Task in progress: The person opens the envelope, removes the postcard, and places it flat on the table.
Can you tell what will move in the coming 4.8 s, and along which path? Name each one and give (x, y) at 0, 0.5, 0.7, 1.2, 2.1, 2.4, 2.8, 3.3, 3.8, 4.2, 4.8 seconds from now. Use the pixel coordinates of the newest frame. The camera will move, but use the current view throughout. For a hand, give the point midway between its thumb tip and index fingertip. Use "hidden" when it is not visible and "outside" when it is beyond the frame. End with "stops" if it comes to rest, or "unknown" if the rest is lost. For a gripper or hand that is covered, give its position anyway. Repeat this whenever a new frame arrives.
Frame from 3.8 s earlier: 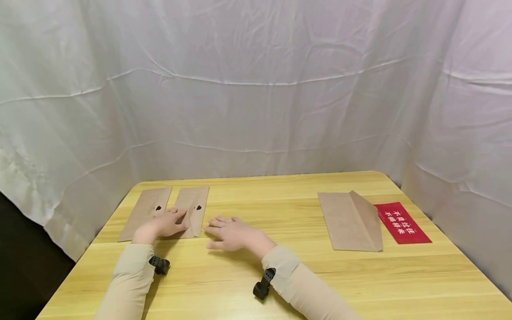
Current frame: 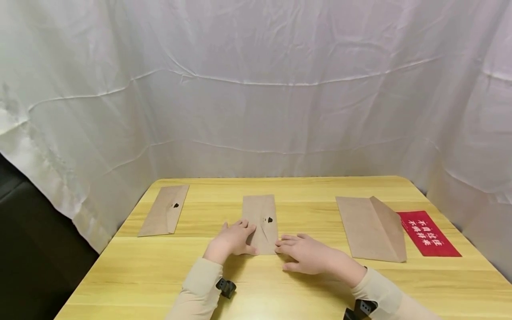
right hand: (280, 258) (272, 255) (271, 254) (273, 253) (274, 251) (276, 248) (282, 238) (291, 230) stops

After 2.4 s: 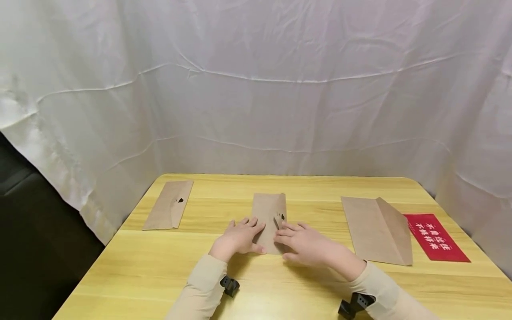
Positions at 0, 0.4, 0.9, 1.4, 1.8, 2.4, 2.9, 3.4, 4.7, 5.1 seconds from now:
left hand: (267, 237) (267, 237) (267, 237) (267, 237) (276, 239) (288, 248) (283, 248) stops
right hand: (280, 247) (286, 237) (295, 229) stops

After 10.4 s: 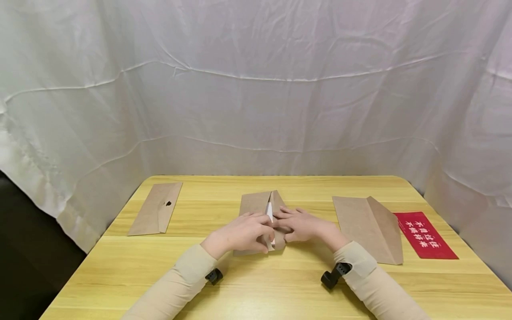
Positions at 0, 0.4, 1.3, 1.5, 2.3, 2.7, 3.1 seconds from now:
right hand: (278, 230) (277, 230) (276, 229) (278, 230) (287, 225) (285, 217) unknown

